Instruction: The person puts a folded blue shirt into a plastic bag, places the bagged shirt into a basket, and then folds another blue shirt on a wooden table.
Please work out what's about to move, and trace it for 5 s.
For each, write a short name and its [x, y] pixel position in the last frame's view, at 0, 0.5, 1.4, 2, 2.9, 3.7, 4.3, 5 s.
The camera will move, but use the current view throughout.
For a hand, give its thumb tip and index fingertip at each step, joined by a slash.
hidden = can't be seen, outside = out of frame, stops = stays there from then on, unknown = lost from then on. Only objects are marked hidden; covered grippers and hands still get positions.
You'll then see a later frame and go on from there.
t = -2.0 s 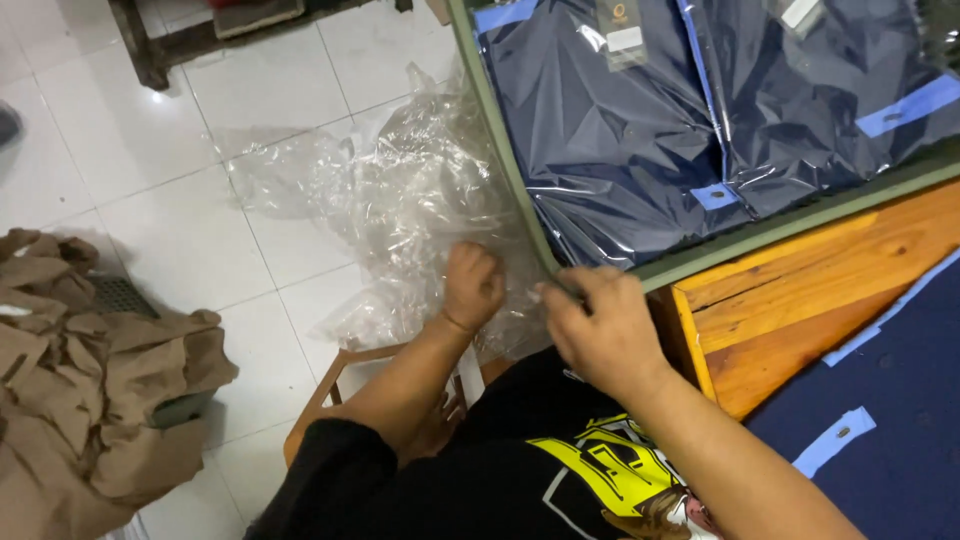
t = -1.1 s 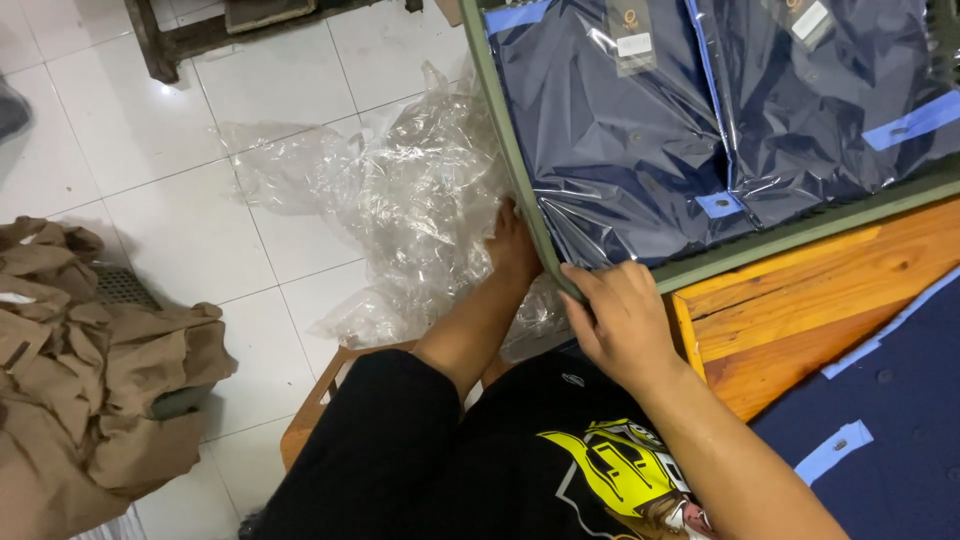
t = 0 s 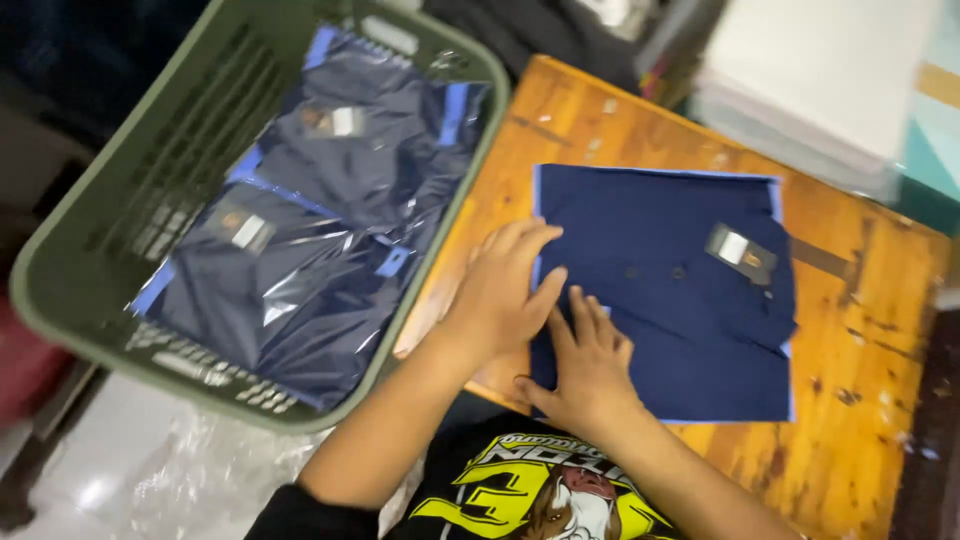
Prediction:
navy and light blue shirt: [663, 294] [728, 339] [715, 335] [714, 323] stops
left hand: [557, 274]/[556, 234] [597, 335]/[592, 318] [723, 282]/[714, 232] [739, 276]/[739, 226] [739, 272]/[740, 223] [740, 273]/[737, 224] [738, 273]/[740, 222] [701, 226]/[718, 200]
right hand: [522, 385]/[548, 300] [685, 448]/[676, 359] [804, 249]/[817, 233] [819, 171]/[830, 160] [862, 187]/[857, 176] [833, 165]/[840, 165] [825, 130]/[830, 133] [798, 186]/[806, 178]

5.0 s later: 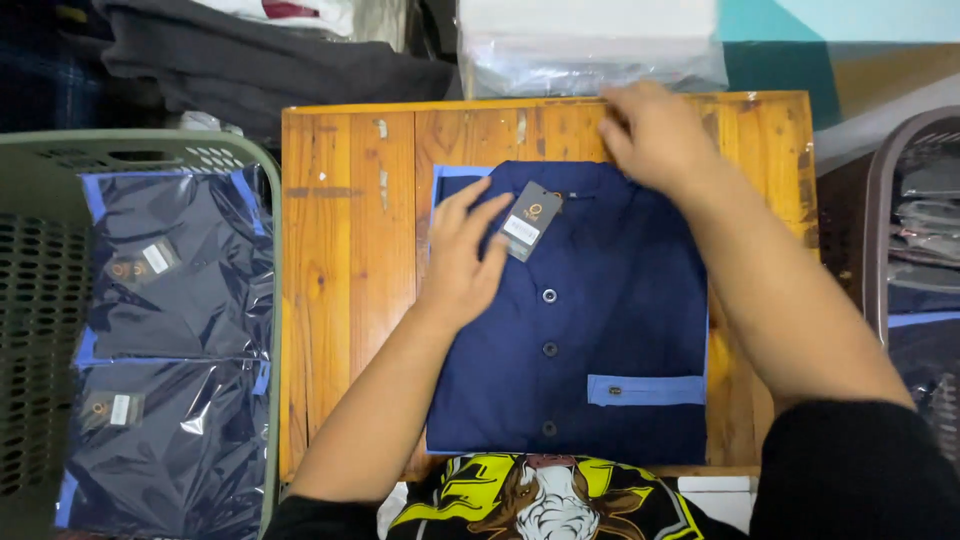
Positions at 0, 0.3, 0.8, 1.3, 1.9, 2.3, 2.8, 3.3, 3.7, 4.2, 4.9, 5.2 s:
navy and light blue shirt: [567, 312] [570, 309] [568, 291] [566, 283] [577, 282] [557, 306] [566, 287] [564, 286] [563, 283] [562, 283] [615, 290] [635, 307]
left hand: [501, 234]/[507, 198] [458, 220]/[439, 174] [443, 243]/[433, 229] [415, 292]/[376, 262] [465, 273]/[443, 247] [568, 329]/[576, 256] [534, 254]/[507, 205] [542, 225]/[510, 192] [535, 222]/[496, 178] [539, 223]/[528, 196] [660, 309]/[685, 225] [490, 210]/[435, 186]
right hand: [607, 124]/[614, 108] [668, 246]/[696, 207] [660, 217]/[678, 204] [529, 224]/[537, 178] [520, 242]/[532, 225] [596, 188]/[574, 206] [629, 231]/[621, 230] [622, 232]/[636, 215] [617, 241]/[637, 225] [616, 246]/[634, 226] [738, 292]/[750, 255] [778, 326]/[794, 272]

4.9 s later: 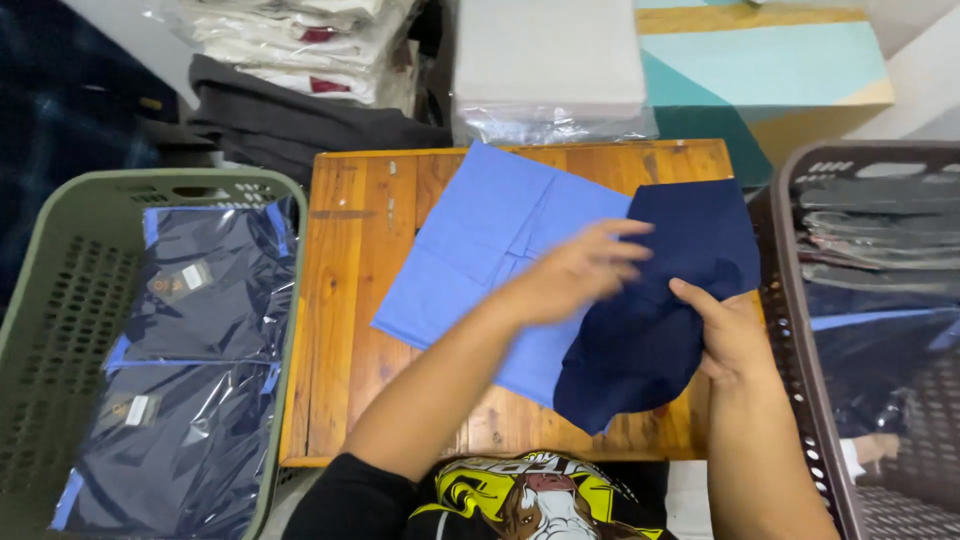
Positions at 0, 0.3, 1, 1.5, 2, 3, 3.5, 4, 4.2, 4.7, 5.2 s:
navy and light blue shirt: [578, 285] [592, 294] [526, 300] [523, 300] [528, 299] [528, 299] [533, 301] [527, 298] [530, 297] [521, 297] [485, 301]
left hand: [605, 281]/[620, 218] [474, 224]/[431, 208] [312, 269]/[289, 266] [414, 309]/[359, 264] [379, 298]/[363, 267] [360, 244]/[355, 223] [349, 244]/[343, 243] [377, 308]/[329, 238] [381, 329]/[349, 285] [368, 292]/[384, 281] [354, 315]/[359, 282]
right hand: [673, 277]/[683, 253] [707, 301]/[718, 264] [686, 270]/[703, 241] [735, 278]/[758, 246] [661, 292]/[654, 259] [640, 252]/[634, 243] [630, 261]/[623, 249] [618, 272]/[615, 250] [619, 273]/[615, 250] [551, 285]/[527, 243] [377, 271]/[336, 251]

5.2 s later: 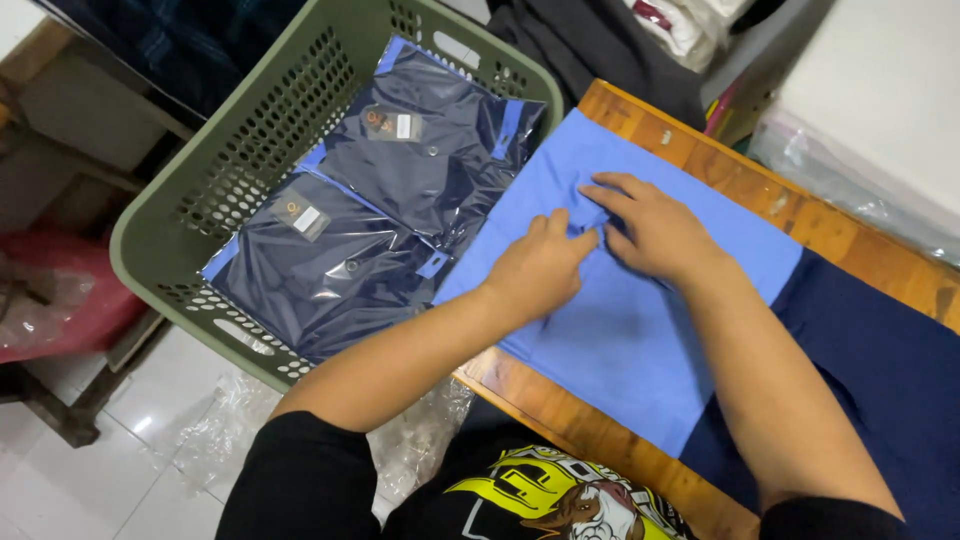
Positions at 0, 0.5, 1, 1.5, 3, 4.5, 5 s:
navy and light blue shirt: [720, 337] [682, 331] [667, 310] [692, 325] [753, 354] [712, 361] [713, 359]
left hand: [568, 265]/[591, 236] [491, 213]/[529, 185] [381, 206]/[401, 176] [562, 241]/[580, 217] [552, 222]/[569, 216] [404, 250]/[449, 217] [530, 149]/[530, 141]
right hand: [611, 236]/[585, 193] [579, 171]/[551, 151] [468, 147]/[430, 94] [824, 374]/[842, 321] outside [893, 493]/[897, 486] [860, 324]/[869, 299]

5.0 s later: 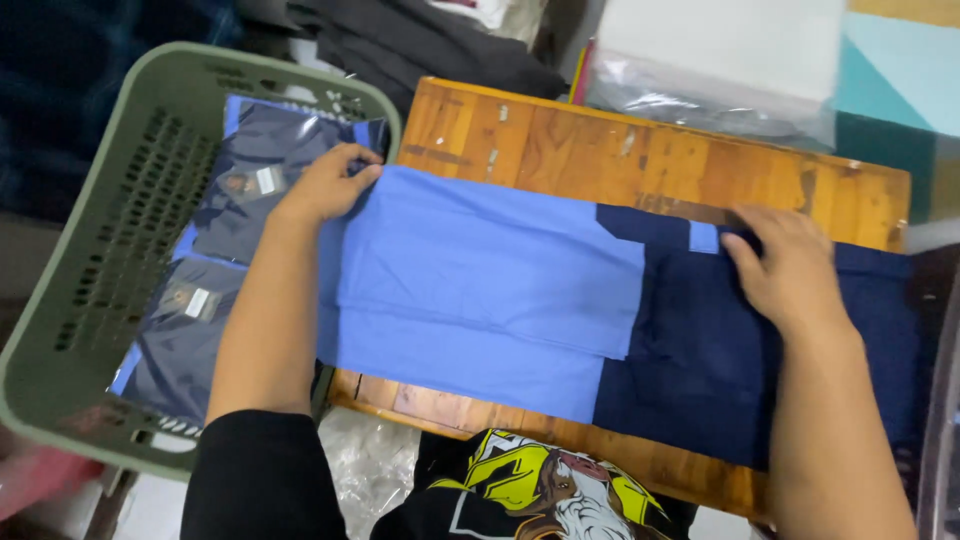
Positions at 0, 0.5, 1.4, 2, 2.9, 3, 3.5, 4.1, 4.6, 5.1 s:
navy and light blue shirt: [607, 315] [615, 303] [610, 303] [597, 309] [610, 312] [614, 318] [625, 318] [648, 329] [682, 332] [659, 326]
left hand: [377, 169]/[379, 160] [368, 163]/[379, 156] [349, 203]/[331, 179] [363, 315]/[364, 312] [669, 387]/[670, 343] [681, 385]/[673, 331] [710, 370]/[698, 315] [683, 409]/[695, 390] [627, 408]/[632, 379] [570, 369]/[569, 356]
right hand: [727, 238]/[730, 211] [704, 215]/[715, 213] [630, 268]/[652, 211] [692, 360]/[699, 368] [740, 378]/[754, 364] [764, 374]/[778, 363] [807, 404]/[817, 389] [808, 477]/[798, 481] [862, 493]/[853, 487] [855, 471]/[852, 451]

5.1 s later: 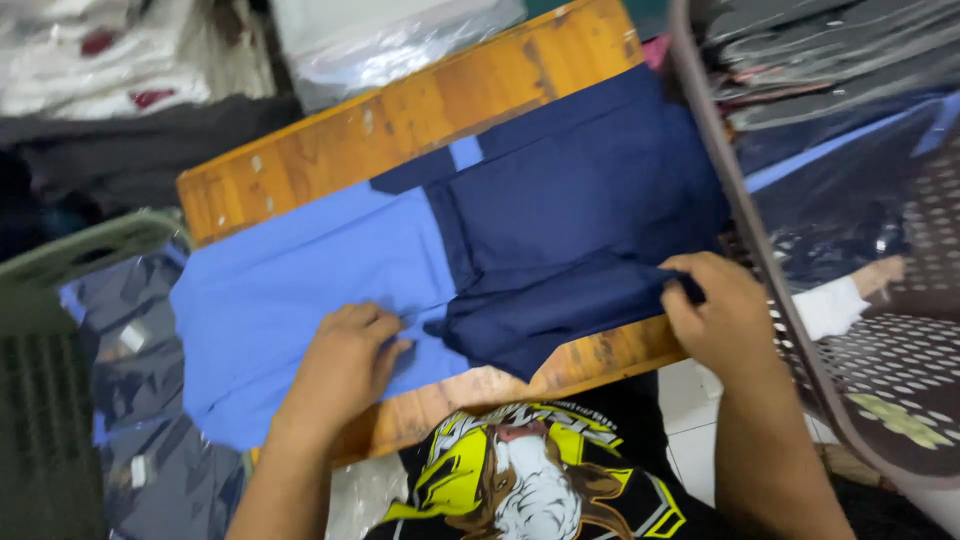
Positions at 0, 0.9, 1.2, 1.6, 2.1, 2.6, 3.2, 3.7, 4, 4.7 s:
navy and light blue shirt: [447, 270] [419, 282] [412, 290] [391, 302] [349, 319] [283, 352] [341, 303] [352, 293] [347, 297] [350, 285]
left hand: [406, 351]/[401, 340] [298, 406]/[281, 396] [248, 453]/[244, 438] [200, 502]/[175, 496] [106, 516]/[104, 506] [101, 441]/[90, 449] [131, 361]/[106, 348] [180, 396]/[170, 400] [167, 416]/[159, 415] [180, 425]/[160, 431]
right hand: [675, 285]/[662, 270] [514, 331]/[495, 328] [516, 333]/[507, 327] [532, 311]/[521, 300] [493, 290]/[479, 255] [272, 362]/[270, 335] [277, 293]/[287, 264] [269, 290]/[280, 269] [256, 290]/[268, 278] [249, 291]/[256, 271]

